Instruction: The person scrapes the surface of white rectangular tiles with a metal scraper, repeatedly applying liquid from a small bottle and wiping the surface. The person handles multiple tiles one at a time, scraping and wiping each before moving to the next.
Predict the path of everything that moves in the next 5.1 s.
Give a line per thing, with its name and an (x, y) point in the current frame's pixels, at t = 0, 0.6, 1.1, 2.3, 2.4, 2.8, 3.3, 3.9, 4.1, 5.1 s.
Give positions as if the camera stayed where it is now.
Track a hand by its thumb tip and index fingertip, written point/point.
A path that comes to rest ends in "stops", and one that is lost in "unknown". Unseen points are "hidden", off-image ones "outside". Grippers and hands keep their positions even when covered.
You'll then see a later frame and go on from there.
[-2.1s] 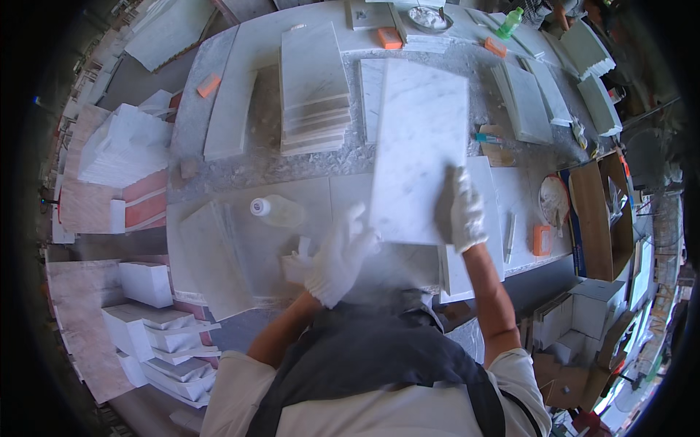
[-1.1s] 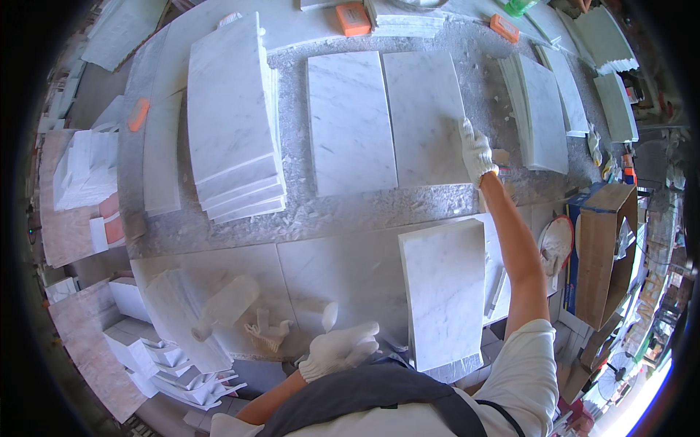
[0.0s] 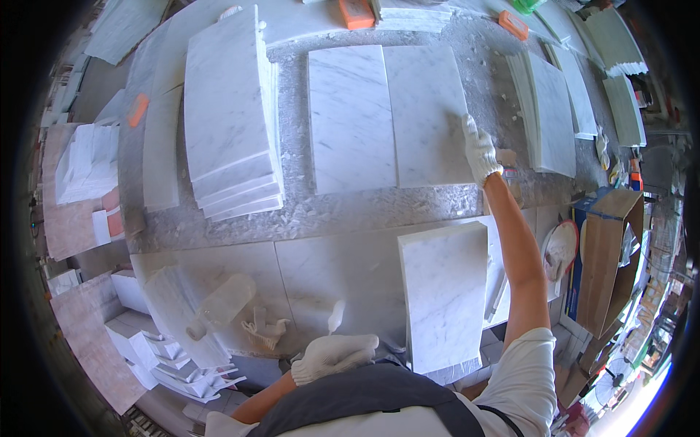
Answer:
white marble tile: (429, 115) (365, 80) (247, 78) (224, 90) stops
left hand: (367, 357)/(371, 346) (372, 362)/(379, 346) (356, 369)/(367, 354) (434, 321)/(456, 323) (442, 315)/(467, 289) (434, 363)/(462, 344) (440, 336)/(466, 321) (415, 402)/(429, 388) (402, 386)/(407, 378) (391, 377)/(395, 366)
right hand: (467, 122)/(462, 130) (408, 88)/(411, 88) (292, 90)/(279, 63) (461, 371)/(468, 358) (454, 377)/(459, 365) (443, 372)/(443, 362) (448, 371)/(443, 360) (454, 367)/(453, 355) (456, 370)/(471, 360) (449, 285)/(467, 261)

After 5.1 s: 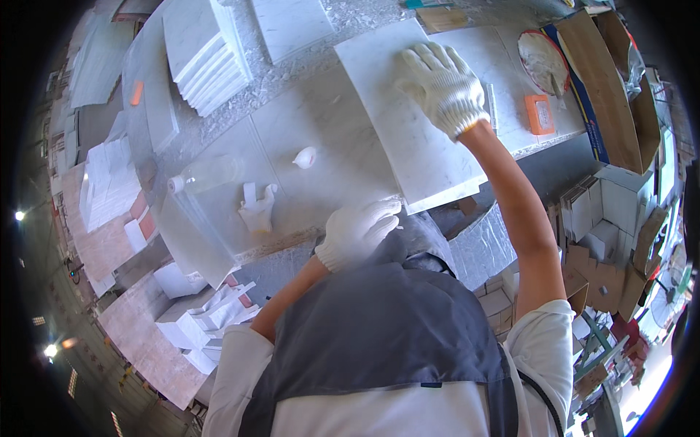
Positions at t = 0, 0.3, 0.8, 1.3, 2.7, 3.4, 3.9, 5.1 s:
white marble tile: (407, 111) (407, 111) (407, 111) (407, 111) (400, 112) (447, 95) outside outside
left hand: (388, 221)/(391, 209) (372, 222)/(375, 214) (390, 213)/(392, 204) (370, 218)/(371, 206) (389, 153)/(382, 158) (416, 150)/(406, 145) (435, 87)/(427, 58) (409, 171)/(404, 153)
right hand: (405, 83)/(409, 52) (443, 197)/(437, 176) (406, 128)/(413, 87) (383, 174)/(385, 130) (455, 204)/(456, 193) (493, 163)/(491, 140) outside (401, 145)/(381, 116)

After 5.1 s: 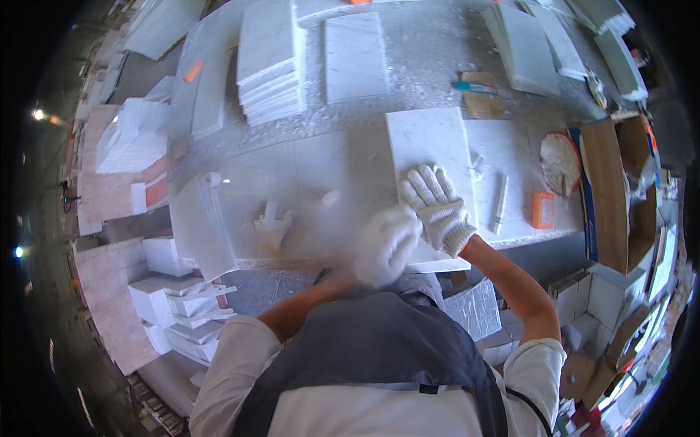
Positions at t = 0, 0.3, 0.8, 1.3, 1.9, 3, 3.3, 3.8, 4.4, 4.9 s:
metal scraper blade: (564, 184) (564, 184) (564, 184) (564, 184) (564, 190) (558, 174) (558, 175) (538, 184) (446, 177) (463, 192)
small white squeeze bottle: (328, 199) (328, 199) (328, 199) (328, 199) (321, 193) (318, 194) (318, 194) (319, 193) (368, 210) (365, 209)
left hand: (417, 238)/(418, 223) (397, 257)/(403, 244) (364, 256)/(367, 243) (361, 251)/(359, 237) (331, 199)/(315, 186) (328, 199)/(324, 192) (328, 198)/(325, 191) (331, 195)/(326, 189) (376, 218)/(373, 200) (372, 220)/(369, 199)
right hand: (416, 212)/(406, 182) (415, 117)/(424, 90) (469, 234)/(491, 210) (482, 232)/(498, 213) (562, 201)/(577, 198) (560, 181)/(558, 179) (559, 182)/(558, 180) (543, 200)/(543, 192) (457, 194)/(462, 181) (467, 209)/(462, 203)

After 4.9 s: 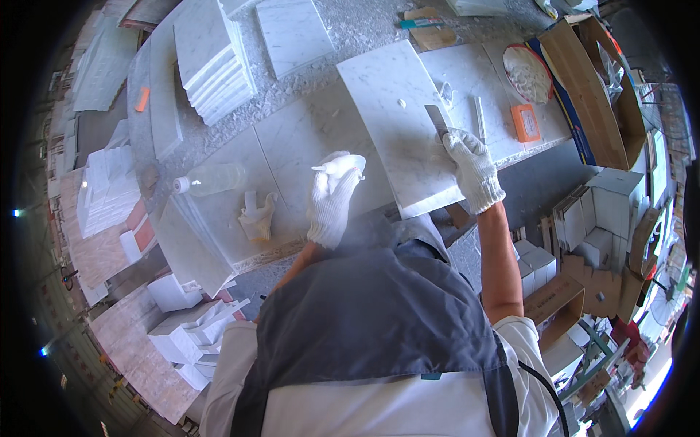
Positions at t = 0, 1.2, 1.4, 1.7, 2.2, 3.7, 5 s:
metal scraper blade: (437, 120) (396, 93) (420, 80) (428, 130) (419, 134) (416, 135) (404, 185)
small white squeeze bottle: (341, 165) (350, 152) (348, 144) (354, 115) (364, 115) (377, 110) (294, 130)
left hand: (353, 174)/(344, 154) (362, 161)/(350, 142) (361, 154)/(348, 133) (363, 128)/(351, 107) (364, 131)/(355, 110) (379, 126)/(368, 113) (307, 136)/(294, 127)
right hand: (447, 135)/(440, 132) (417, 103)/(404, 88) (434, 102)/(432, 82) (432, 155)/(437, 130) (418, 166)/(427, 138) (415, 165)/(424, 140) (412, 206)/(408, 192)

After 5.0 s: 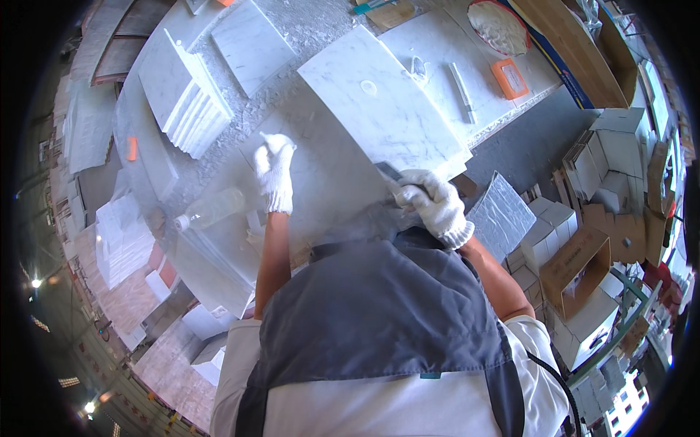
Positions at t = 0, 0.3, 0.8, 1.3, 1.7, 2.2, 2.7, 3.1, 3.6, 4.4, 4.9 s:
metal scraper blade: (390, 174) (362, 194) (363, 194) (375, 195) (385, 181) (419, 152) (479, 120) (470, 108) (391, 97) (367, 85) (371, 97)
small white squeeze bottle: (276, 143) (274, 160) stops
left hand: (291, 146)/(277, 140) (288, 160)/(274, 155) (292, 184)/(265, 177) (345, 129)/(332, 113) (381, 106)/(365, 68) (369, 110)/(361, 80) (410, 151)/(410, 113) (375, 104)/(393, 90) (364, 123)/(327, 105) (372, 134)/(333, 116) (367, 134)/(332, 115)
right hand: (407, 191)/(401, 179) (383, 204)/(377, 189) (382, 206)/(378, 191) (389, 208)/(385, 192) (400, 196)/(397, 180) (432, 171)/(430, 160) (472, 141)/(468, 134) (473, 134)/(469, 126) (400, 119)/(400, 94) (372, 108)/(372, 83) (389, 115)/(386, 90)

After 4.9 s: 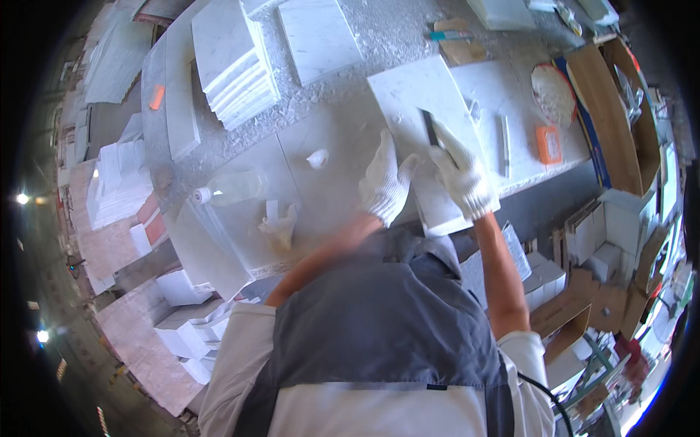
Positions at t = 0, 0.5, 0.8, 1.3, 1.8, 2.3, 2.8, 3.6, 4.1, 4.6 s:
metal scraper blade: (429, 128) (502, 178) (527, 178) (560, 117) (551, 112) (554, 122) (455, 136) (471, 151) (447, 138) (439, 122)
small white squeeze bottle: (318, 160) (318, 160) (318, 160) (318, 160) (318, 160) (318, 160) (318, 160) (318, 160) (315, 157) (335, 161)
left hand: (412, 161)/(385, 132) (399, 111)/(396, 87) (435, 173)/(438, 147) (428, 191)/(437, 163) (427, 191)/(435, 164) (433, 192)/(437, 164) (428, 193)/(431, 175) (327, 178)/(299, 170) (325, 155)/(313, 147) (342, 160)/(333, 153)
right hand: (441, 151)/(444, 125) (492, 198)/(503, 178) (537, 179)/(526, 174) (561, 129)/(564, 123) (551, 121)/(551, 116) (556, 134)/(556, 127) (469, 153)/(469, 139) (470, 172)/(461, 170) (455, 155)/(458, 134) (444, 138)/(442, 121)

